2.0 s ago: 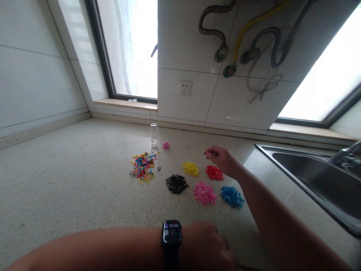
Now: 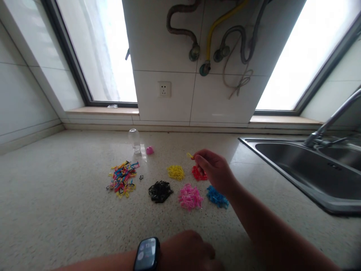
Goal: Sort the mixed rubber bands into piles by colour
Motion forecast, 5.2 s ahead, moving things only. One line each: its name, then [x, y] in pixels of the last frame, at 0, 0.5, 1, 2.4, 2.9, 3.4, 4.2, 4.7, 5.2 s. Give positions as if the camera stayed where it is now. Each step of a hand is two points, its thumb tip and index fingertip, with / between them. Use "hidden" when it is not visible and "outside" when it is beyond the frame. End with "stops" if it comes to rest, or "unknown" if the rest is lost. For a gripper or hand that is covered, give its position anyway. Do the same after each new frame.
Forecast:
yellow rubber band: [190, 156] [191, 155] [192, 155] [191, 158] [206, 151] [201, 153] [179, 174] [176, 175] hidden
right hand: [196, 156]/[194, 160] [198, 158]/[195, 161] [196, 158]/[193, 159] [195, 160]/[194, 161] [206, 151]/[202, 154] [206, 153]/[205, 159] [181, 175]/[182, 176] [181, 176]/[179, 176] [195, 160]/[194, 161]

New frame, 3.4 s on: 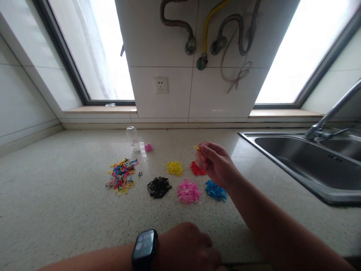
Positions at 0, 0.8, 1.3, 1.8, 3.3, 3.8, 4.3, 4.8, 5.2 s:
yellow rubber band: [196, 148] [177, 170] [175, 171] hidden hidden hidden hidden hidden hidden
blue rubber band: hidden hidden hidden hidden [132, 161] [133, 161] [172, 155] [196, 169] [212, 181]
left hand: outside/[212, 270] outside/[212, 270] outside outside [131, 160]/[131, 156] [134, 160]/[134, 156] [169, 160]/[167, 161] [195, 176]/[189, 178] [211, 189]/[205, 188]
right hand: [201, 147]/[201, 153] [179, 171]/[180, 172] [179, 172]/[177, 171] [193, 156]/[192, 157] [200, 153]/[199, 155] stops

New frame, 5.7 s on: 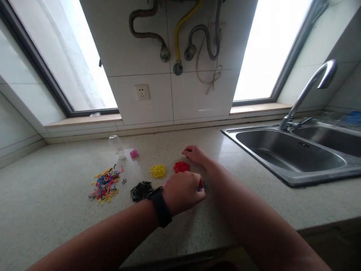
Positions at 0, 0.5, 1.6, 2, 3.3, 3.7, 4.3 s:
black rubber band: hidden hidden [114, 166] [114, 166] [116, 173] [118, 171] [148, 163]
left hand: [204, 192]/[200, 191] [205, 193]/[200, 193] outside outside/[166, 270] unknown
right hand: [183, 153]/[183, 156] [183, 153]/[183, 156] [183, 153]/[184, 156] [182, 154]/[183, 156] [119, 173]/[118, 172] [118, 172]/[119, 171] [146, 168]/[149, 168]

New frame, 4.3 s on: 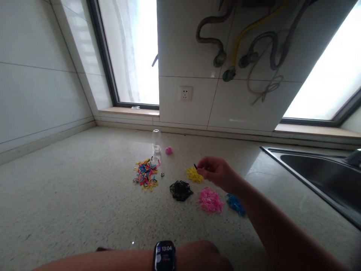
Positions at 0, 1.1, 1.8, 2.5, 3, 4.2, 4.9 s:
black rubber band: [195, 166] [206, 167] [192, 172] [173, 186] hidden hidden hidden
right hand: [195, 171]/[196, 171] [208, 167]/[204, 171] [196, 175]/[195, 176] [178, 189]/[179, 190] [194, 168]/[192, 177] [228, 157]/[226, 164] [228, 158]/[225, 164]

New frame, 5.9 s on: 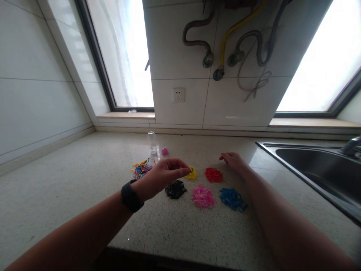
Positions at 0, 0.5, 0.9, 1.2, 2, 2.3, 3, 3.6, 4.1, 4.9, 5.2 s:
black rubber band: [191, 170] [192, 170] [193, 167] [193, 165] [172, 178] [170, 181] hidden hidden hidden hidden hidden
left hand: [190, 171]/[188, 173] [193, 171]/[194, 177] [192, 168]/[188, 176] [189, 164]/[185, 172] [173, 176]/[170, 177] [169, 182]/[167, 182] [197, 204]/[191, 208] outside outside stops

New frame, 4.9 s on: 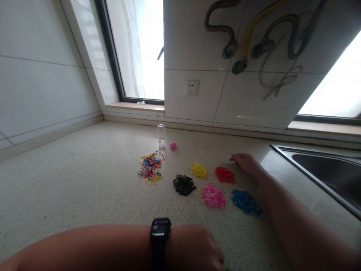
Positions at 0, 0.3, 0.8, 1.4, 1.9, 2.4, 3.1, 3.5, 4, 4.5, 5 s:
red rubber band: [163, 157] [163, 157] [163, 157] [162, 156] [163, 154] [213, 145] [221, 164] [224, 165] [230, 165] [234, 166] [235, 163]
right hand: [232, 156]/[230, 161] [232, 156]/[230, 161] [206, 146]/[206, 150] [163, 157]/[166, 155] [165, 155]/[167, 156] [211, 149]/[213, 151] [220, 168]/[221, 172] [222, 170]/[222, 170] [231, 165]/[233, 165] [237, 167]/[238, 166] [235, 165]/[235, 165]

